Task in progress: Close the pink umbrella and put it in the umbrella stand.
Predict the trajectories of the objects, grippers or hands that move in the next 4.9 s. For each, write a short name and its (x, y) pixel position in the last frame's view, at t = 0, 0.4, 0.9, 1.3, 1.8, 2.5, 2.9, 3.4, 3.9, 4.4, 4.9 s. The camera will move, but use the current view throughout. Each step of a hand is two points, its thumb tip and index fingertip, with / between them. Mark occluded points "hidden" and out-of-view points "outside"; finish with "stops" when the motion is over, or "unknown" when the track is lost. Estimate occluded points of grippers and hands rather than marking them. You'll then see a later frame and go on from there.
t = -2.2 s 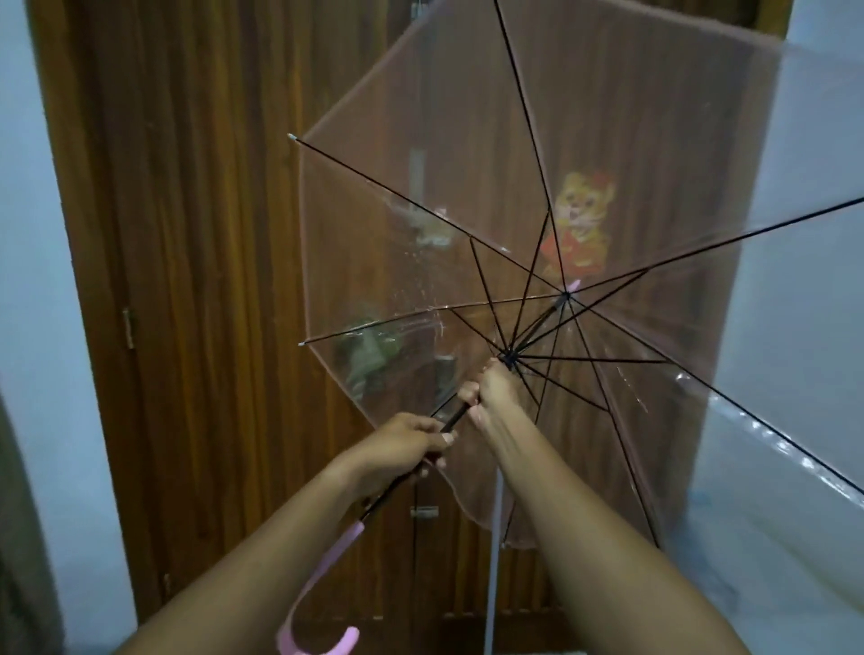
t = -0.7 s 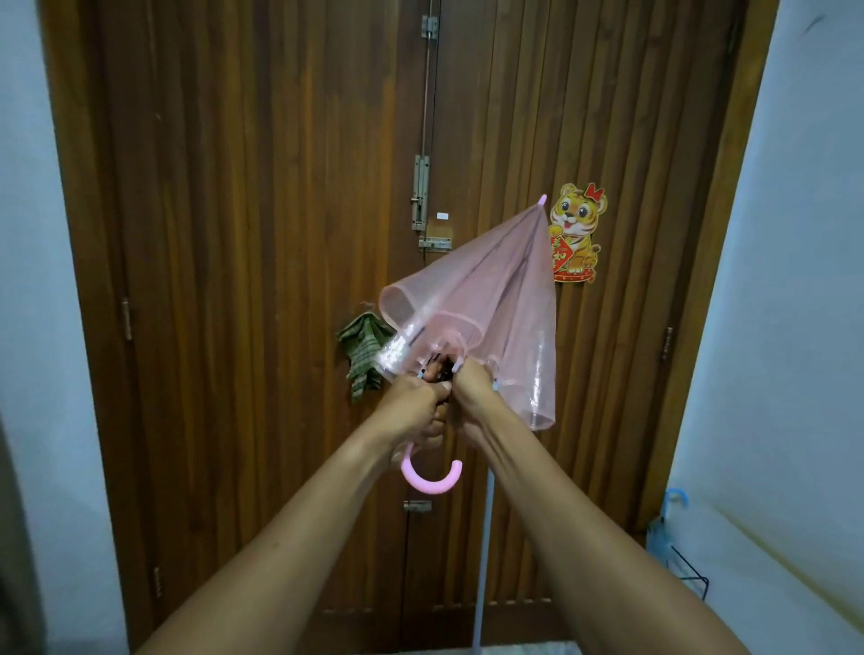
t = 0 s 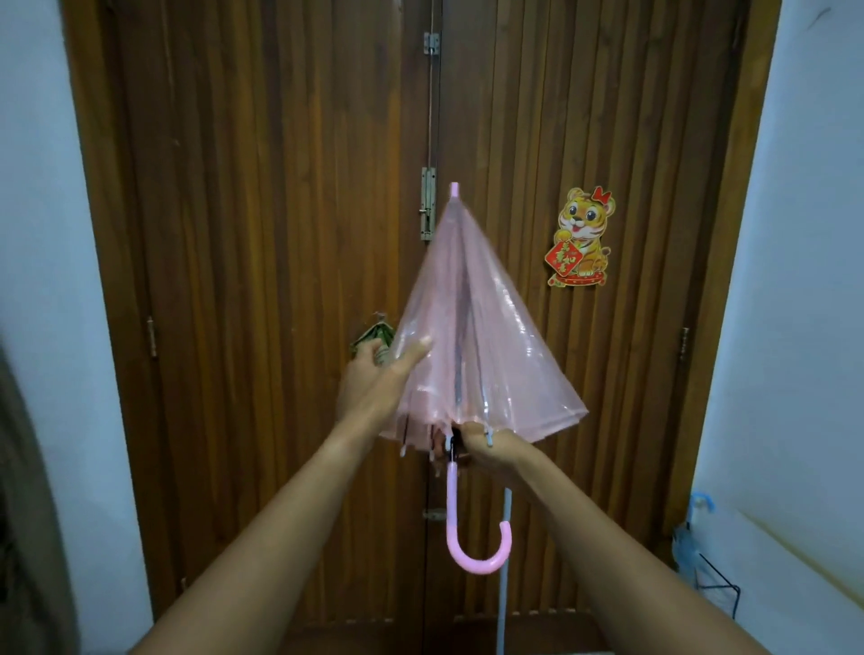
pink translucent umbrella: (466, 344) (355, 348) (455, 308) (456, 341) (388, 339) (384, 381) (332, 384) (341, 355) (333, 362) (300, 359) (289, 344)
left hand: (430, 337)/(399, 340) (373, 367)/(328, 358) (474, 424)/(455, 347) (436, 352)/(423, 341) (433, 362)/(409, 357) (422, 371)/(414, 369) (358, 366)/(353, 362) (379, 365)/(376, 360) (374, 365)/(369, 362) (341, 364)/(334, 364) (341, 358)/(336, 357)
right hand: (453, 431)/(444, 447) (419, 457)/(398, 459) (415, 336)/(440, 331) (463, 370)/(467, 373) (450, 343)/(447, 349) (439, 317)/(412, 343) (458, 411)/(453, 413) (399, 415)/(412, 418) (395, 444)/(410, 448) (426, 438)/(433, 433) (393, 416)/(402, 408)

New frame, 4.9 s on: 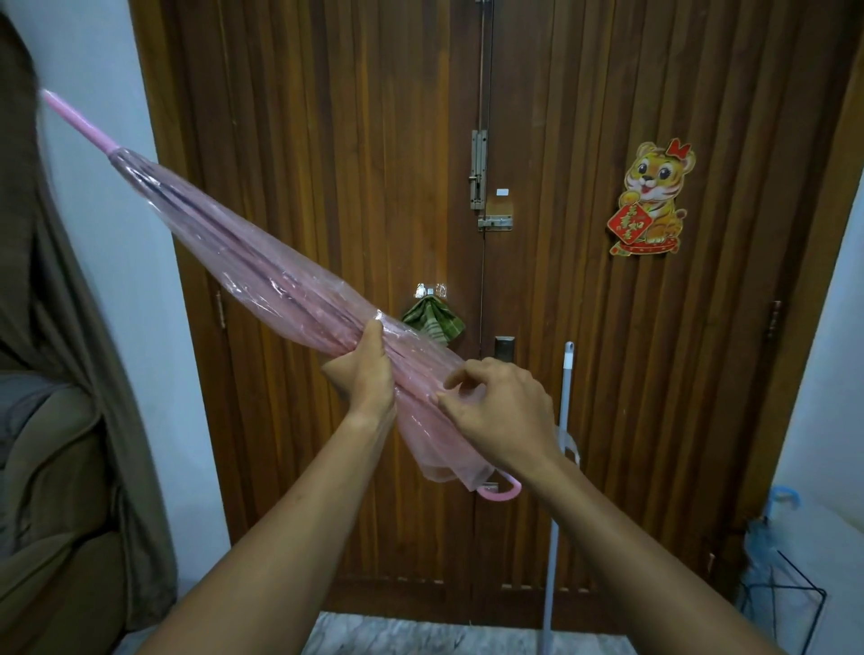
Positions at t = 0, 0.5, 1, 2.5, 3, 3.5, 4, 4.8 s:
pink translucent umbrella: (331, 313) (330, 346) (352, 366) (414, 352) (403, 368) (400, 371) (411, 371) (407, 380)
left hand: (382, 328)/(377, 327) (367, 334)/(371, 339) (381, 342)/(387, 348) (406, 379)/(392, 356) (400, 394)/(383, 364) (414, 390)/(383, 359) (413, 393)/(393, 363) (415, 403)/(391, 373)
right hand: (434, 388)/(444, 380) (423, 387)/(430, 396) (445, 364)/(441, 391) (401, 365)/(411, 391) (431, 372)/(442, 394) (422, 398)/(429, 402) (441, 364)/(450, 377) (452, 365)/(450, 369)

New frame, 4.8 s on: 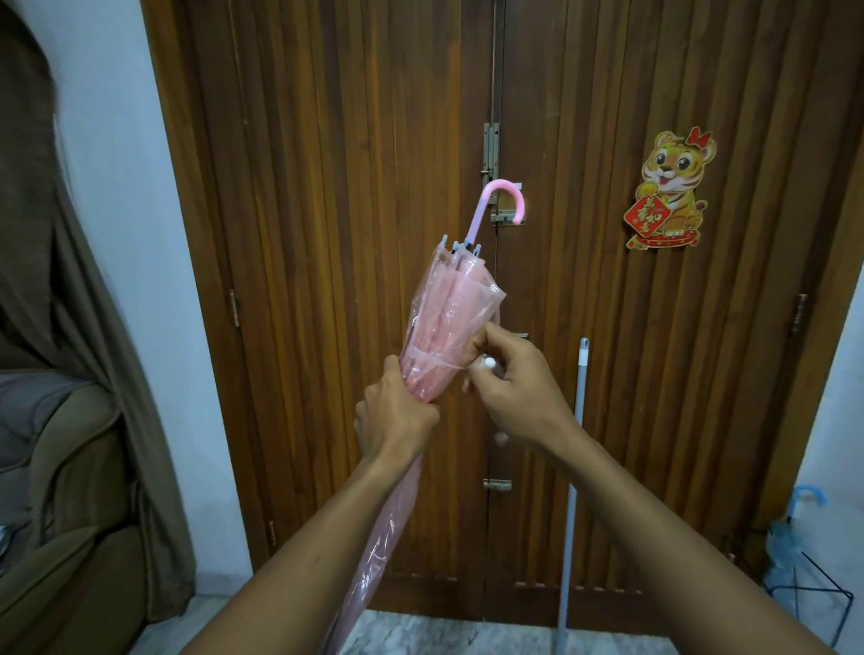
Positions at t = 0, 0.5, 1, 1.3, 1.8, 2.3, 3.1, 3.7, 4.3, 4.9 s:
pink translucent umbrella: (424, 378) (416, 378) (432, 383) (441, 402) (445, 408) (417, 422) (433, 430) (415, 449) (443, 425) (426, 431)
left hand: (431, 401)/(407, 371) (420, 398)/(398, 367) (455, 409)/(454, 390) (464, 436)/(467, 416) (450, 417)/(439, 410) (444, 440)/(446, 422) (428, 457)/(453, 439) (432, 469)/(414, 436) (473, 441)/(452, 388) (417, 414)/(447, 406)
right hand: (470, 362)/(468, 367) (460, 362)/(464, 354) (483, 377)/(483, 367) (470, 377)/(460, 369) (470, 368)/(464, 365) (436, 400)/(434, 400) (448, 409)/(468, 411) (424, 436)/(435, 439) (467, 408)/(457, 397) (450, 407)/(446, 407)

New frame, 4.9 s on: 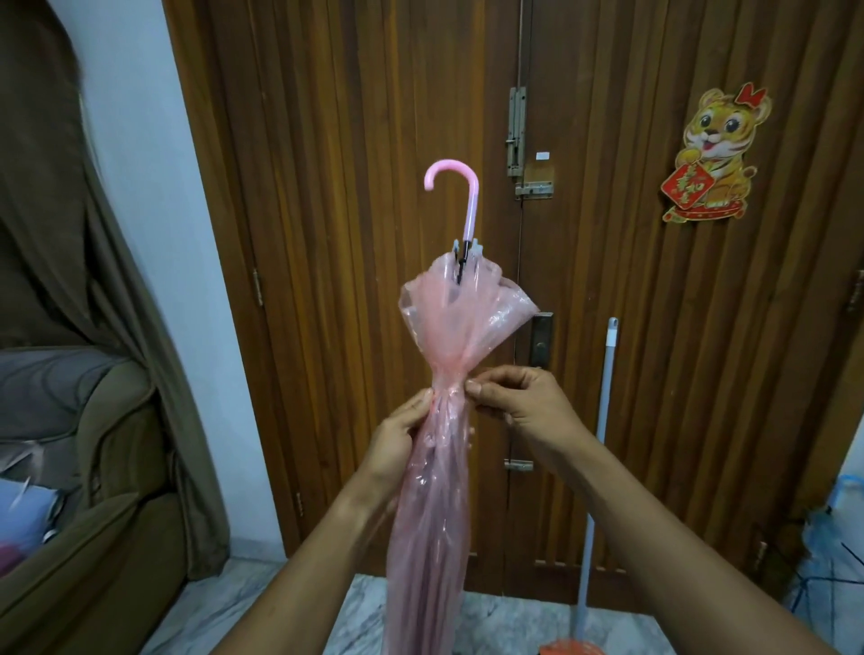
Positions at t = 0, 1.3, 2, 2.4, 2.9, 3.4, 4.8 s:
pink translucent umbrella: (445, 412) (434, 423) (445, 427) (435, 426) (425, 430) (435, 419) (863, 389)
left hand: (436, 394)/(467, 387) (447, 434)/(456, 404) (434, 401)/(463, 407) (428, 397)/(452, 393) (415, 401)/(448, 408) (430, 401)/(450, 405) (855, 389)/(860, 367)
right hand: (470, 388)/(466, 388) (456, 405)/(453, 402) (462, 410)/(455, 405) (454, 407)/(450, 408) (437, 416)/(437, 416) (443, 405)/(446, 396) (859, 399)/(863, 392)

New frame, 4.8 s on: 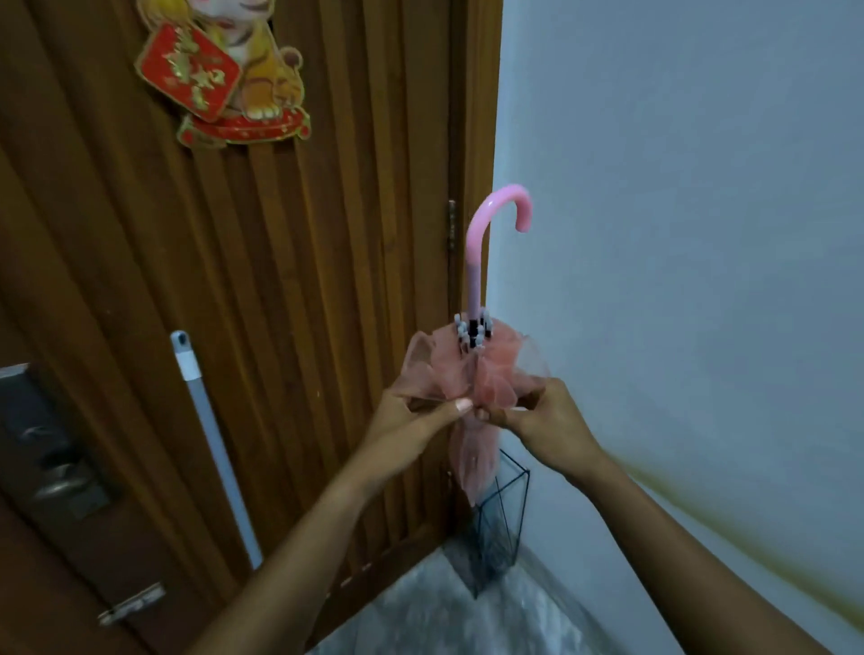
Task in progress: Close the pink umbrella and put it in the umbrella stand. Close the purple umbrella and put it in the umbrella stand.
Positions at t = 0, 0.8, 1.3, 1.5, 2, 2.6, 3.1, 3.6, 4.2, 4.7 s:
pink translucent umbrella: (475, 398) (486, 451) (475, 524) (467, 524) (463, 513) stops
left hand: (467, 403)/(465, 368) (489, 380)/(482, 388) (466, 451)/(462, 450) (458, 454)/(456, 453) (441, 463)/(430, 457) outside unknown
right hand: (474, 408)/(476, 393) (493, 402)/(498, 402) (476, 464)/(480, 466) (468, 459)/(474, 467) (463, 459)/(469, 453) outside unknown

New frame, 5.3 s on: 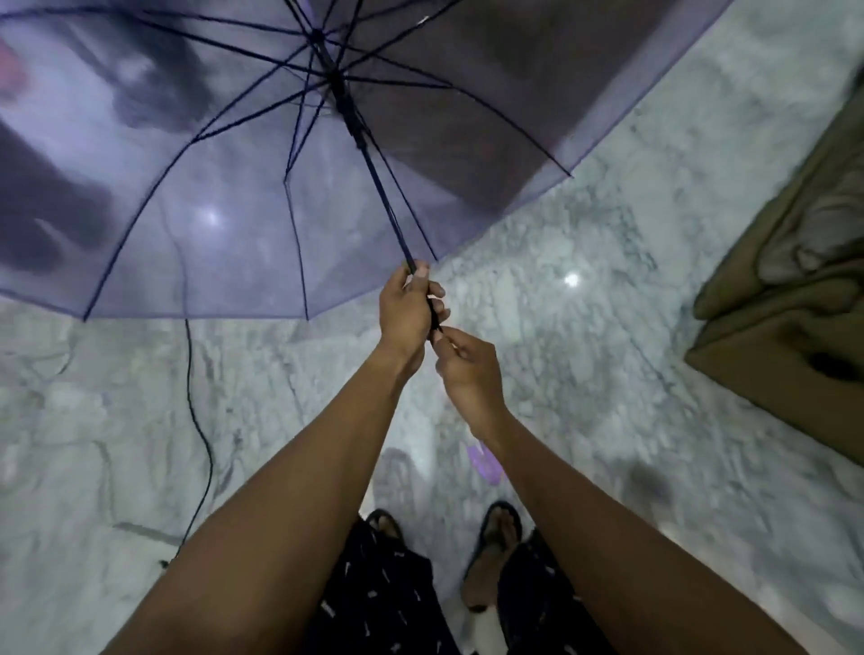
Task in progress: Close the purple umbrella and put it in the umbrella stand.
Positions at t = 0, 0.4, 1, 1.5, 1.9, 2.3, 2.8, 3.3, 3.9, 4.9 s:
purple translucent umbrella: (348, 115) outside hidden hidden hidden hidden hidden hidden hidden hidden
left hand: (424, 269)/(432, 272) (577, 135)/(599, 140) unknown
right hand: (433, 333)/(435, 365) (544, 278)/(508, 316) unknown

